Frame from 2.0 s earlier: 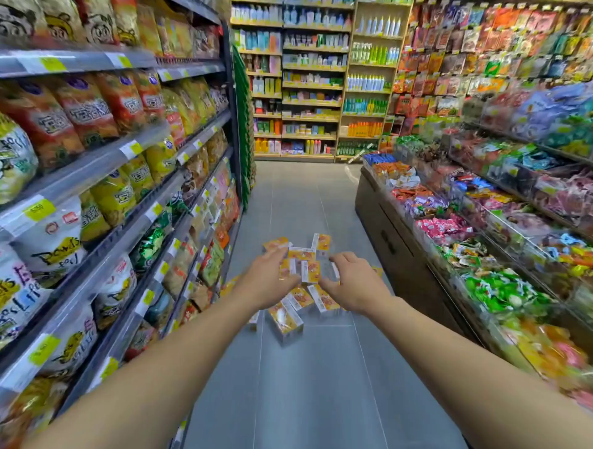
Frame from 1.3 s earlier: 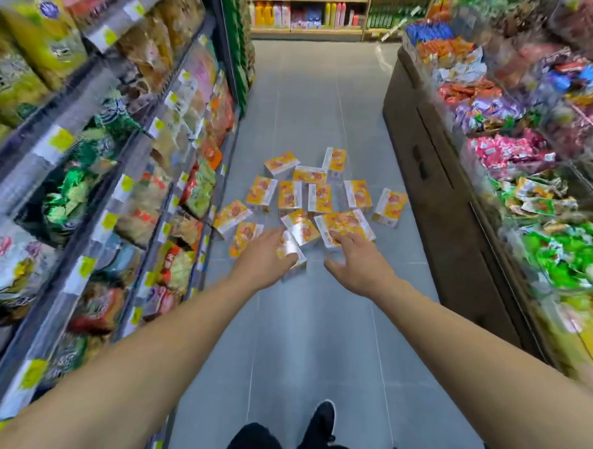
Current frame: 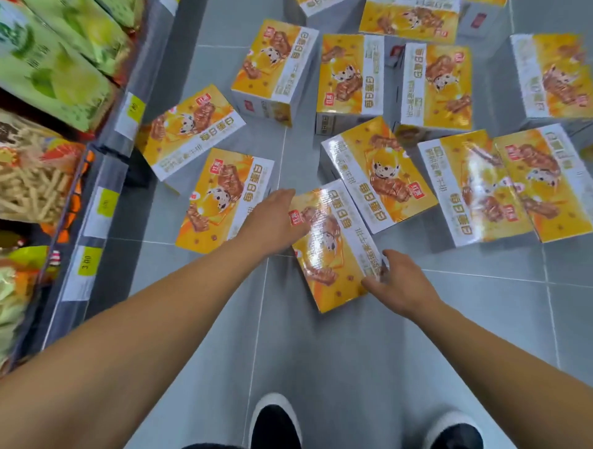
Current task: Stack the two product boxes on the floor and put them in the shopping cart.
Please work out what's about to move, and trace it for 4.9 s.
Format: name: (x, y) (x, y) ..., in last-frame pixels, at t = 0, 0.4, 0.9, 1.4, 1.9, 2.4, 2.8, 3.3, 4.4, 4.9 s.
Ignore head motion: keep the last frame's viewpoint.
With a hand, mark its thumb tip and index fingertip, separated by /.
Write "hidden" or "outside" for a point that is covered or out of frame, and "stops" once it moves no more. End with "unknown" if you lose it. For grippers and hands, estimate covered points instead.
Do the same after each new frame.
yellow and white snack box: (334, 245) (333, 246) (323, 246) (324, 312) hidden hidden hidden hidden hidden hidden
left hand: (308, 224)/(292, 189) (308, 235)/(291, 212) (315, 261)/(290, 226) (358, 406)/(293, 210) unknown
right hand: (362, 282)/(376, 270) (361, 274)/(371, 263) (352, 279)/(357, 276) (487, 369)/(495, 258) unknown

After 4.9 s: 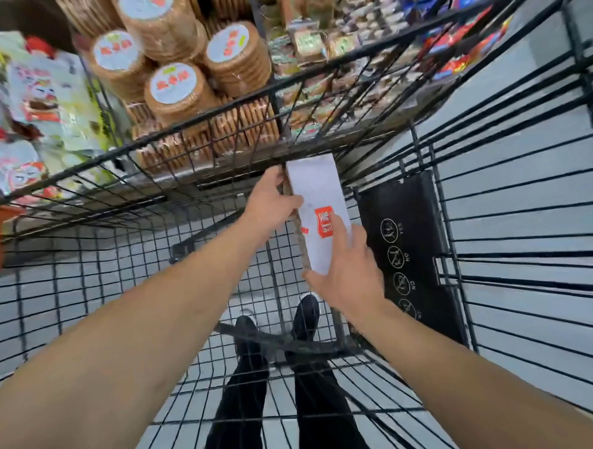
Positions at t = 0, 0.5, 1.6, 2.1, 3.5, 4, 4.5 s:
left hand: (304, 203)/(291, 174) (296, 230)/(293, 205) outside outside outside outside outside
right hand: (306, 272)/(333, 215) (308, 278)/(320, 223) outside outside outside outside outside

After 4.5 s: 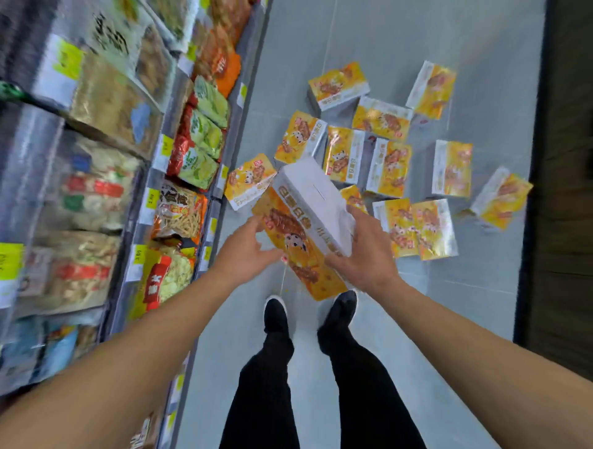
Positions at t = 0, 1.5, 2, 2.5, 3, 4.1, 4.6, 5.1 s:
yellow and white snack box: (306, 229) hidden hidden hidden outside outside outside hidden
left hand: (285, 249)/(265, 214) outside unknown
right hand: (323, 256)/(348, 207) outside unknown

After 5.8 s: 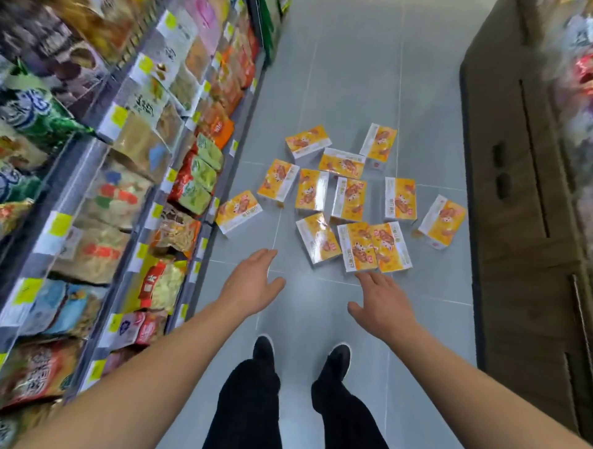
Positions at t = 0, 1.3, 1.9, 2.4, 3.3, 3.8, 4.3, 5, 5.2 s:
yellow and white snack box: (318, 238) (308, 236) (300, 240) (306, 231) (341, 417) outside hidden hidden hidden
left hand: (282, 277)/(273, 248) (298, 232)/(294, 216) (288, 241)/(295, 221) (286, 239)/(294, 213) (302, 361)/(371, 347) outside unknown
right hand: (351, 299)/(358, 270) (308, 246)/(317, 224) (310, 249)/(317, 225) (317, 253)/(329, 226) outside outside unknown

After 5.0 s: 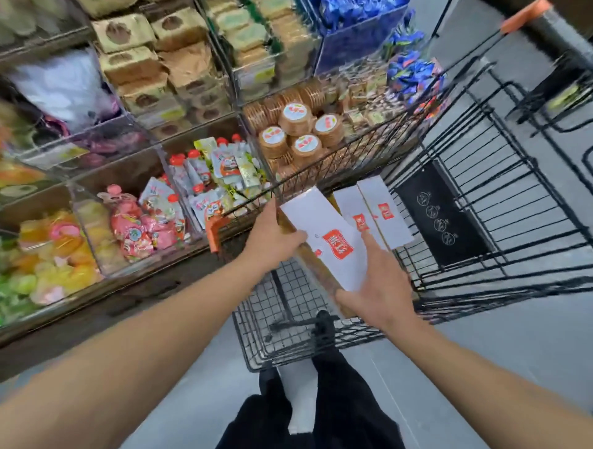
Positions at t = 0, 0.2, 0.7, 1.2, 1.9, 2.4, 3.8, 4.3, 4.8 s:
yellow and white snack box: (324, 245) (322, 240) (326, 242) (328, 242) (329, 221) stops
left hand: (308, 233)/(283, 201) (337, 228)/(302, 212) (335, 231)/(318, 206) (333, 240)/(322, 225) (221, 346)/(205, 328) outside outside outside outside
right hand: (331, 286)/(358, 234) (332, 264)/(354, 226) (337, 277)/(343, 234) (356, 269)/(345, 233) (242, 333)/(221, 303) outside outside outside outside

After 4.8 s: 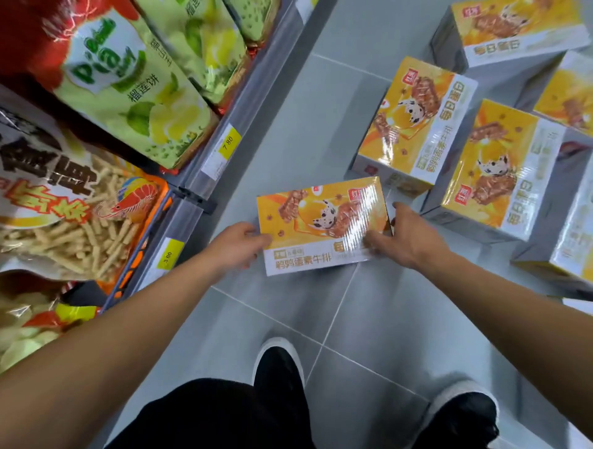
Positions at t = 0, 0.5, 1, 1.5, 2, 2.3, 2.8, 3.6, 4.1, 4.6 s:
yellow and white snack box: (323, 226) (338, 230) (339, 251) hidden hidden hidden hidden hidden hidden hidden
left hand: (275, 237)/(266, 239) (272, 220)/(264, 223) (280, 280)/(246, 209) unknown
right hand: (365, 232)/(390, 216) (381, 243)/(412, 188) (407, 303)/(408, 221) unknown

